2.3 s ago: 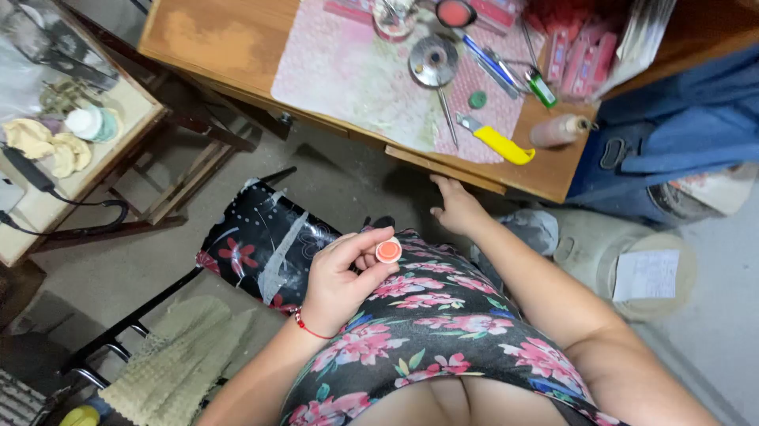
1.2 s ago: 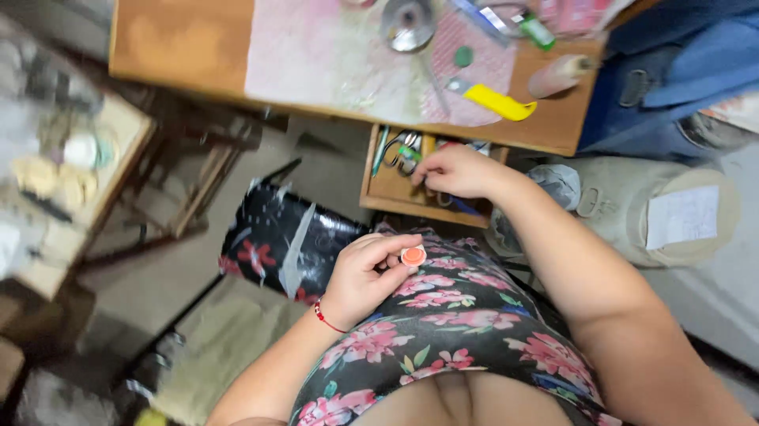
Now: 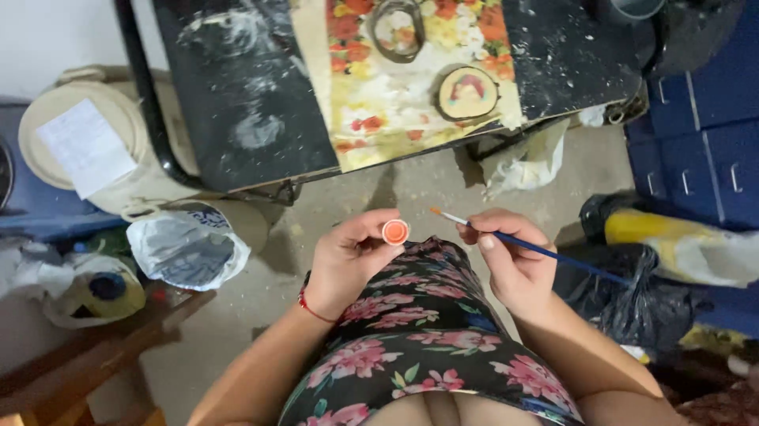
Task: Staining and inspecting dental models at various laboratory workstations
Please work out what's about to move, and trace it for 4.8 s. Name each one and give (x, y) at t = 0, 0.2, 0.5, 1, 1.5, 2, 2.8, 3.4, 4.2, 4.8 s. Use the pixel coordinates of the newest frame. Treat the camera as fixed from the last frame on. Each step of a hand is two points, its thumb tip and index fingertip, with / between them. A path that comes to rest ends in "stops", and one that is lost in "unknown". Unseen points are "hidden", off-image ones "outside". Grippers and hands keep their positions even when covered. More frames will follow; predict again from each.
small open bottle with orange contents: (395, 232) (430, 195) (442, 156) (442, 144) (449, 149) (453, 156) (448, 157) (450, 158) (453, 159) (451, 147)
blue-handled paintbrush: (528, 246) (531, 220) (519, 197) (517, 152) (524, 101) (520, 117) (542, 113) (558, 96) (522, 148) (541, 153)
left hand: (403, 246)/(394, 215) (437, 210)/(437, 179) (440, 169)/(451, 137) (443, 157)/(449, 129) (454, 161)/(457, 135) (455, 168)/(461, 142) (448, 170)/(457, 144) (450, 171)/(460, 145) (451, 171)/(461, 147) (452, 160)/(457, 133)
right hand: (478, 235)/(476, 223) (507, 213)/(500, 204) (472, 169)/(470, 165) (491, 139)/(482, 141) (498, 84)/(491, 90) (493, 98)/(485, 100) (525, 99)/(514, 109) (531, 82)/(520, 86) (498, 126)/(489, 128) (511, 129)/(498, 125)

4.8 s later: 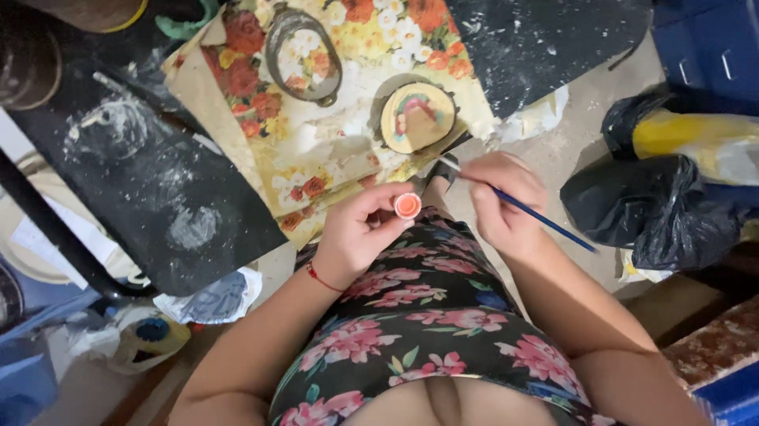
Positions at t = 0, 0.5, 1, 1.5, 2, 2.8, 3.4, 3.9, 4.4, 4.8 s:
small open bottle with orange contents: (407, 206) (403, 195) (393, 207) (398, 211) (398, 212) (399, 219) (388, 217) (392, 212) (386, 190) (386, 180)
blue-handled paintbrush: (517, 204) (482, 224) (470, 142) (485, 119) (467, 139) (407, 41) (413, 29) (450, 40) (462, 192) (464, 191)
left hand: (412, 220)/(410, 187) (408, 208)/(401, 178) (399, 218)/(397, 188) (402, 224)/(402, 193) (404, 226)/(402, 195) (397, 232)/(406, 205) (391, 231)/(391, 204) (395, 225)/(395, 198) (395, 208)/(387, 171) (396, 196)/(385, 160)
right hand: (473, 178)/(458, 171) (437, 214)/(431, 215) (417, 137)/(417, 144) (446, 117)/(446, 129) (423, 135)/(422, 139) (383, 71)/(397, 75) (393, 47)/(399, 55) (441, 20)/(444, 37) (432, 194)/(427, 190) (438, 194)/(427, 189)

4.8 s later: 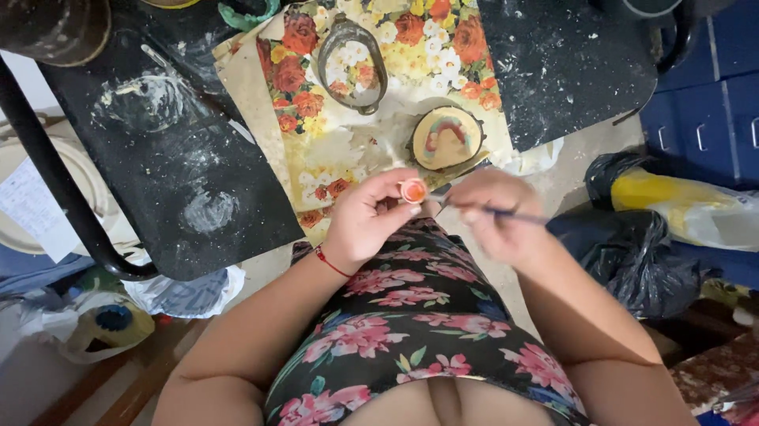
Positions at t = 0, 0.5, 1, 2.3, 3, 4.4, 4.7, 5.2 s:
small open bottle with orange contents: (413, 191) (398, 195) (402, 198) (404, 206) (421, 208) (423, 209) (424, 212) (419, 215)
blue-handled paintbrush: (489, 209) (471, 80) (479, 69) (512, 77) (541, 146) (533, 151) (550, 137) (550, 145)
left hand: (420, 206)/(415, 172) (405, 212)/(403, 181) (408, 214)/(405, 184) (407, 221)/(408, 191) (427, 225)/(426, 190) (429, 226)/(426, 191) (430, 229)/(427, 193) (425, 232)/(422, 197)
right hand: (464, 209)/(453, 203) (446, 93)/(449, 98) (457, 80)/(460, 92) (487, 79)/(483, 89) (511, 130)/(497, 129) (494, 136)/(486, 142) (514, 127)/(496, 138) (516, 129)/(503, 138)

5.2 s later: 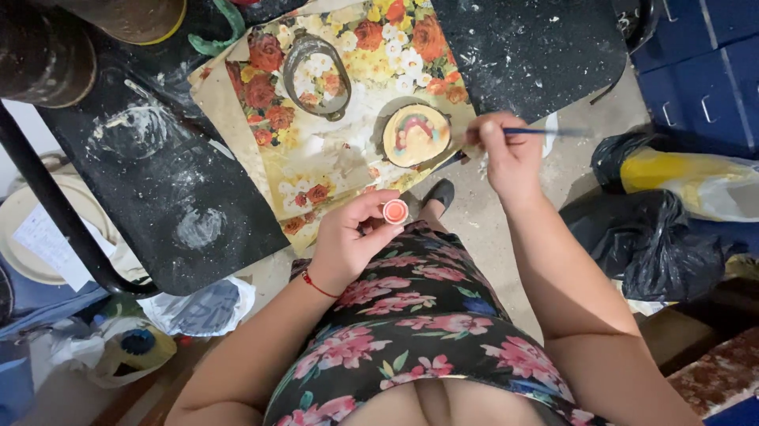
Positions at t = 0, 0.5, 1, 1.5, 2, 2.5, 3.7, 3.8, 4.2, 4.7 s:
small open bottle with orange contents: (395, 212) (398, 212) (393, 215) (390, 216) (392, 216) (394, 216) (394, 203) (396, 204) (378, 198) (379, 204)
blue-handled paintbrush: (519, 130) (464, 174) (469, 163) (469, 179) (473, 153) (474, 145) (470, 252) (470, 253) (527, 127) (510, 148)
left hand: (402, 228)/(396, 194) (403, 228)/(401, 193) (400, 232)/(394, 198) (398, 231)/(395, 199) (401, 231)/(397, 197) (402, 231)/(397, 196) (403, 217)/(397, 182) (402, 216)/(397, 184) (385, 214)/(380, 179) (387, 221)/(380, 187)
right hand: (484, 119)/(473, 129) (444, 162)/(442, 162) (433, 150)/(432, 155) (434, 164)/(433, 172) (432, 146)/(427, 158) (441, 137)/(436, 149) (429, 242)/(417, 232) (429, 241)/(420, 231) (489, 128)/(474, 141) (467, 141)/(461, 148)

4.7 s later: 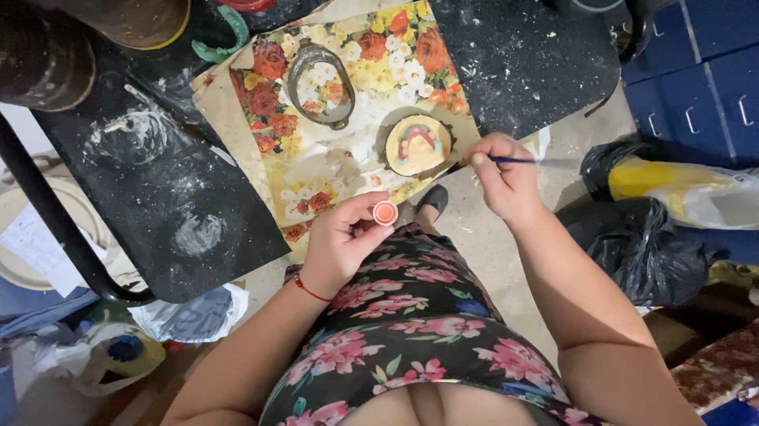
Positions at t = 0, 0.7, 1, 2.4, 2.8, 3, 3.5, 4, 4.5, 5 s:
small open bottle with orange contents: (384, 213) (385, 219) (381, 217) (383, 222) (362, 214) (309, 201) (238, 197) stops
blue-handled paintbrush: (512, 160) (424, 69) (446, 77) (409, 79) (453, 162) (490, 163) (498, 164) (345, 82) (311, 225) (269, 398)
oval metal dental flask ring: (321, 85) (321, 85) (321, 85) (321, 85) (321, 85) (321, 85) (321, 85) (319, 87) (301, 230) (241, 383)
left hand: (392, 230)/(385, 196) (391, 233)/(390, 206) (386, 232)/(385, 205) (390, 238)/(386, 204) (371, 227)/(364, 198) (323, 210)/(303, 187) (250, 206)/(228, 186) (256, 213)/(215, 181) (246, 323)/(181, 296) outside
right hand: (471, 151)/(464, 159) (406, 90)/(408, 101) (423, 94)/(429, 98) (393, 116)/(399, 115) (412, 170)/(407, 172) (447, 157)/(441, 158) (471, 148)/(461, 147) (310, 149)/(324, 80) (287, 227)/(245, 218) (219, 414)/(192, 423)

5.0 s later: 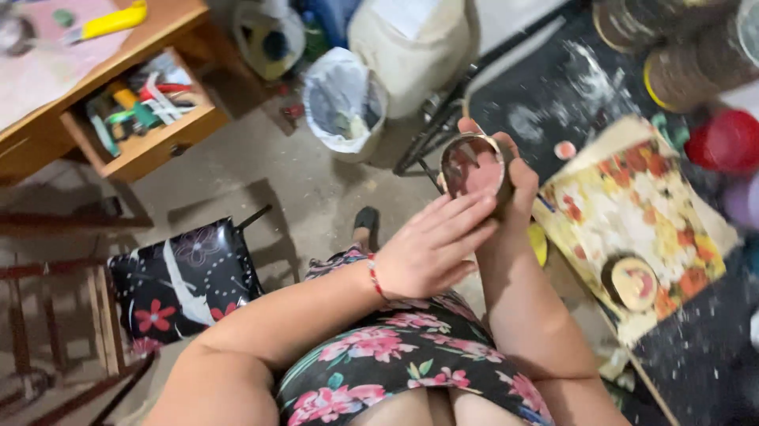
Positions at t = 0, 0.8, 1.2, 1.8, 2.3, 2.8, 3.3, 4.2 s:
blue-handled paintbrush: (543, 201) (356, 33) (359, 16) (362, 21) (448, 129) (555, 265) (608, 199) hidden
oval metal dental flask ring: (474, 172) (362, 45) (343, 20) (347, 30) (365, 93) (509, 222) (603, 209) (469, 110)
small bottle with light blue cap: hidden hidden hidden hidden outside (480, 104) (532, 123) (532, 123)
left hand: (481, 264)/(499, 226) (310, 55)/(313, 53) outside outside outside (469, 119)/(500, 89) (532, 146)/(559, 106) (446, 85)/(478, 74)
right hand: (521, 164)/(500, 143) (372, 10)/(356, 27) outside outside (387, 69)/(383, 46) (564, 232)/(546, 201) (663, 221)/(646, 196) (604, 136)/(608, 134)

